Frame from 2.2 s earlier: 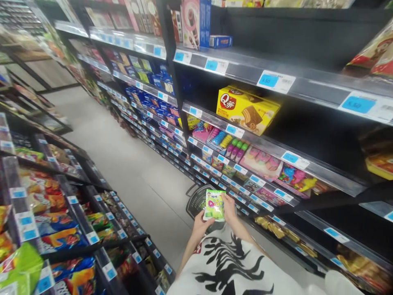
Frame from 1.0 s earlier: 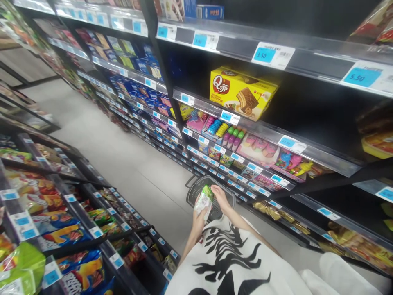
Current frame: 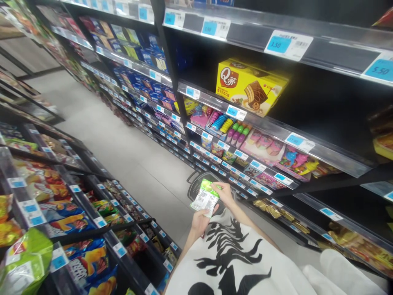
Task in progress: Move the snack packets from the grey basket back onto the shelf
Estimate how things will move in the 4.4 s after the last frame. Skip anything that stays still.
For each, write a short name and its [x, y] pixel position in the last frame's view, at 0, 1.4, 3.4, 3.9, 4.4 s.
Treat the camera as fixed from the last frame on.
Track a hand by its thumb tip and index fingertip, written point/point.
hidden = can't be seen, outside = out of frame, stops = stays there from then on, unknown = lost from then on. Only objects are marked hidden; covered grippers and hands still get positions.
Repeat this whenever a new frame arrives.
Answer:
green snack packet: [206, 197] [221, 202] hidden hidden hidden
left hand: [208, 211]/[206, 193] [215, 216]/[228, 207] [220, 234]/[224, 235] [214, 236]/[217, 235] [213, 235]/[211, 235]
right hand: [211, 185]/[210, 185] [225, 195]/[223, 196] [253, 189]/[256, 191] [250, 191]/[252, 189] [242, 197]/[244, 193]

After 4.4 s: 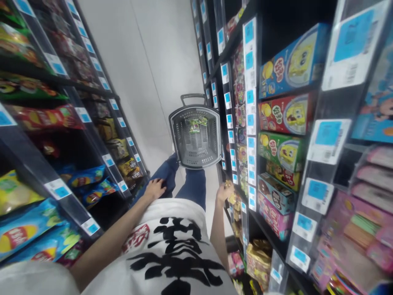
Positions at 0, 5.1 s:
green snack packet: [194, 125] [247, 221]
left hand: [165, 187]/[164, 181] [241, 273]/[240, 267]
right hand: [224, 183]/[230, 180] [299, 272]/[301, 270]

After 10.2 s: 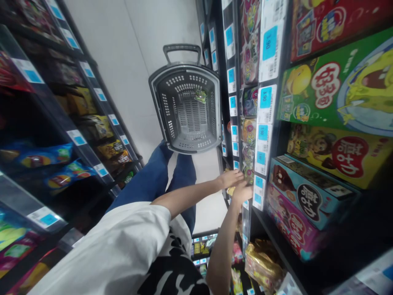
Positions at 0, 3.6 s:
right hand: [245, 182]/[251, 182] [242, 171]/[243, 169]

